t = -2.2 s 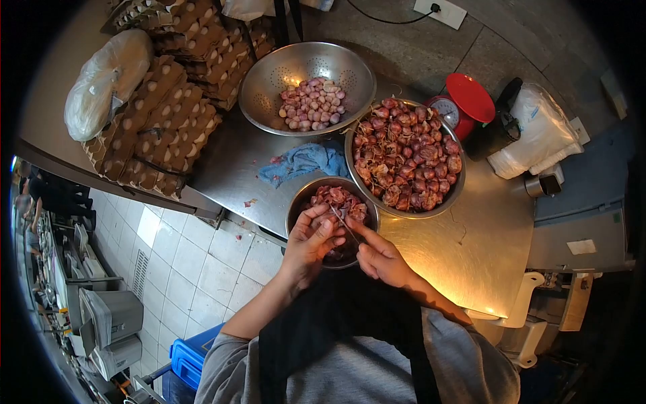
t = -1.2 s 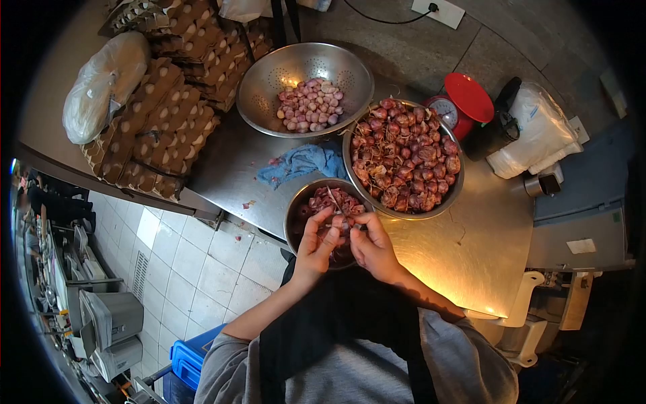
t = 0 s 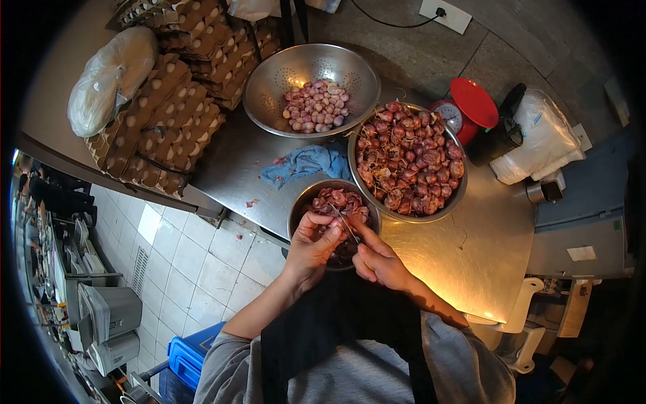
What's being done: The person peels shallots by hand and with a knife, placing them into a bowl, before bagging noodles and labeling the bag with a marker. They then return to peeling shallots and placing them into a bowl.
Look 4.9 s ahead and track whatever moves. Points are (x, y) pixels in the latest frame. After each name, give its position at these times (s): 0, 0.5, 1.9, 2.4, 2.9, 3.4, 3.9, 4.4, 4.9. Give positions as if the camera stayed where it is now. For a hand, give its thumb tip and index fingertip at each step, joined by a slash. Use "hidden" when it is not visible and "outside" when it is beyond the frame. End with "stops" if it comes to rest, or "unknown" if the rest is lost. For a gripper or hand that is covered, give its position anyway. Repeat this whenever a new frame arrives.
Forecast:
small paring knife: (349, 229) (349, 229) (353, 220) (355, 217) (346, 230) (346, 229) (347, 228) (369, 217) (347, 232)
left hand: (336, 230)/(330, 221) (344, 244)/(340, 236) (329, 225)/(324, 219) (344, 236)/(344, 216) (338, 232)/(337, 217) (339, 233)/(339, 217) (340, 233)/(341, 218) (342, 236)/(347, 218) (342, 237)/(332, 214)
right hand: (361, 248)/(350, 219) (364, 244)/(350, 225) (360, 233)/(351, 216) (362, 232)/(354, 214) (356, 250)/(351, 220) (358, 249)/(353, 222) (361, 249)/(355, 222) (376, 231)/(372, 207) (359, 249)/(353, 223)

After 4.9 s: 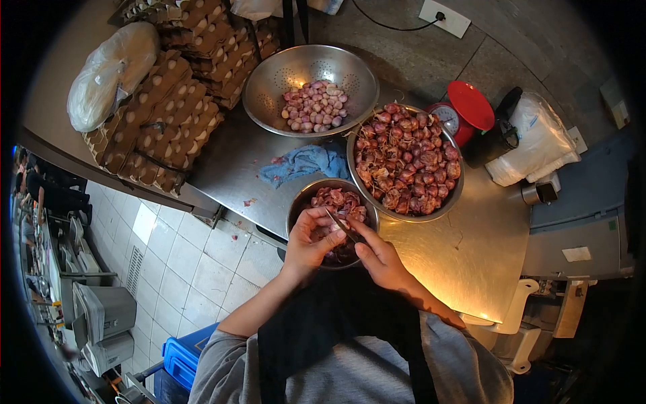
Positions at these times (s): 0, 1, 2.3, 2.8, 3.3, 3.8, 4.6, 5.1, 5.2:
small paring knife: (346, 230) (352, 225) (350, 223) (364, 215) (344, 227) (364, 218) (369, 214) (349, 223) (349, 223)
right hand: (358, 247)/(353, 221) (361, 243)/(355, 217) (359, 243)/(352, 218) (369, 235)/(366, 209) (358, 244)/(352, 220) (370, 235)/(367, 209) (373, 230)/(369, 208) (360, 247)/(353, 223) (362, 246)/(354, 224)

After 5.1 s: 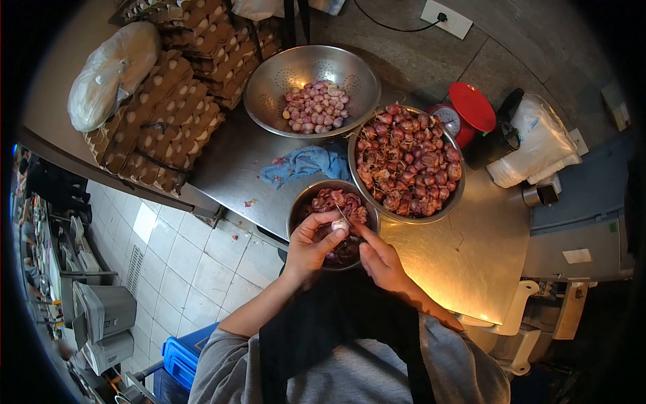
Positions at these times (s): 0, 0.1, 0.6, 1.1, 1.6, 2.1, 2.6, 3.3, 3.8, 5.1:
small paring knife: (349, 224) (349, 224) (366, 216) (346, 229) (361, 222) (361, 223) (349, 230) (353, 227) (358, 221) (346, 238)
left hand: (340, 233)/(338, 217) (341, 232)/(338, 218) (335, 228)/(336, 214) (343, 236)/(334, 216) (345, 236)/(337, 214) (343, 237)/(345, 219) (340, 230)/(339, 222) (341, 232)/(340, 226) (338, 234)/(339, 222) (388, 164)/(393, 158)
right hand: (361, 249)/(354, 224) (362, 247)/(355, 226) (371, 234)/(368, 213) (360, 247)/(354, 221) (369, 241)/(362, 218) (369, 236)/(360, 216) (361, 251)/(357, 219) (365, 247)/(358, 223) (369, 245)/(364, 220) (357, 251)/(354, 234)

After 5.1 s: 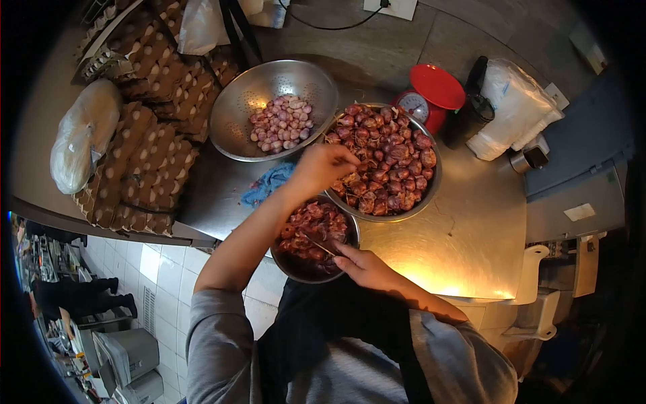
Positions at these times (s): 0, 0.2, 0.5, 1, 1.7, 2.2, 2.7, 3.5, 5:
small paring knife: (325, 249) (326, 254) (328, 249) (321, 240) (324, 255) (320, 249) (323, 235) (339, 231) (331, 226)
shallot: hidden (379, 171) (365, 160) (303, 241) (307, 247) (311, 254) (319, 246) stops
left hand: (352, 169)/(356, 161) (380, 180)/(383, 167) (371, 168)/(370, 156) (313, 249)/(298, 235) (305, 250)/(303, 237) (318, 258)/(311, 250) (309, 245)/(309, 234) (307, 248)/(308, 234) (314, 251)/(310, 231)
right hand: (338, 261)/(333, 243) (335, 263)/(332, 248) (338, 260)/(332, 233) (336, 257)/(324, 234) (339, 271)/(328, 243) (334, 265)/(323, 244) (341, 249)/(331, 247) (354, 248)/(344, 227) (341, 240)/(340, 226)

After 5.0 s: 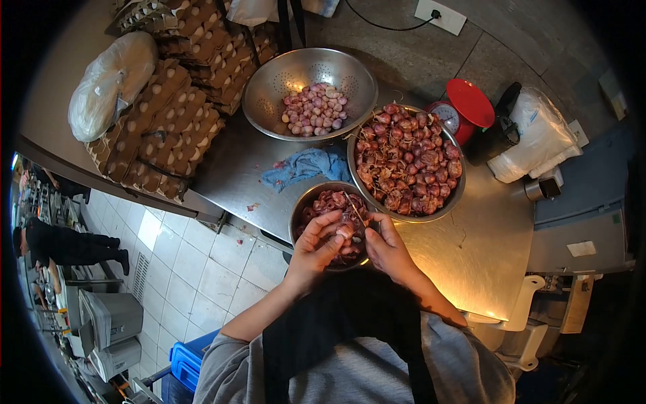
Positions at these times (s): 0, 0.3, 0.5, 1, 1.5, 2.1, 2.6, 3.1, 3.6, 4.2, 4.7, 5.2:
small paring knife: (358, 216) (360, 225) (357, 226) (346, 236) (355, 230) (349, 241) (359, 236) (360, 230) (358, 230) (352, 231) (353, 233) (360, 219)
left hand: (341, 237)/(339, 217) (328, 226)/(332, 224) (327, 225)/(334, 225) (340, 235)/(334, 224) (346, 243)/(334, 228) (339, 237)/(340, 228) (344, 240)/(347, 231) (344, 242)/(347, 227) (340, 238)/(343, 224) (335, 232)/(336, 223) (337, 235)/(336, 229) (340, 237)/(342, 226)
right hand: (367, 231)/(366, 218) (367, 245)/(359, 223) (367, 248)/(355, 225) (361, 254)/(355, 226) (365, 248)/(358, 226) (363, 259)/(356, 229) (366, 250)/(360, 226) (372, 242)/(368, 216) (369, 246)/(358, 228) (367, 253)/(357, 229) (362, 253)/(353, 233) (372, 239)/(363, 220)

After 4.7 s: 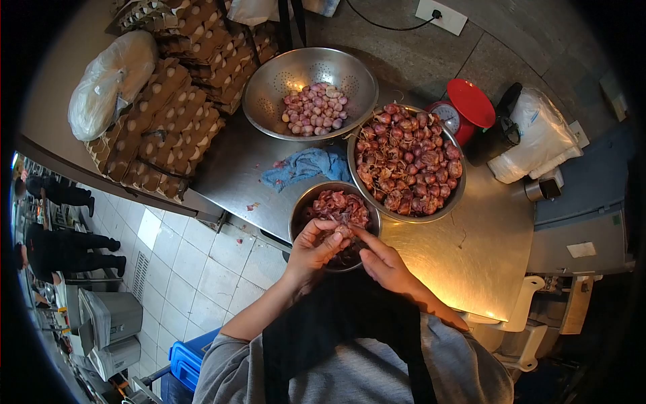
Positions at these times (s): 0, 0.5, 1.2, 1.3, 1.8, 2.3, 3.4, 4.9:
small paring knife: (353, 233) (360, 219) (353, 231) (354, 232) (347, 231) (354, 226) stops
right hand: (362, 253)/(353, 233) (372, 239)/(363, 220) (365, 250)/(354, 226) (365, 248)/(353, 226) (360, 251)/(354, 224) (364, 247)/(354, 228) (361, 245)/(352, 223) (365, 247)/(357, 225)

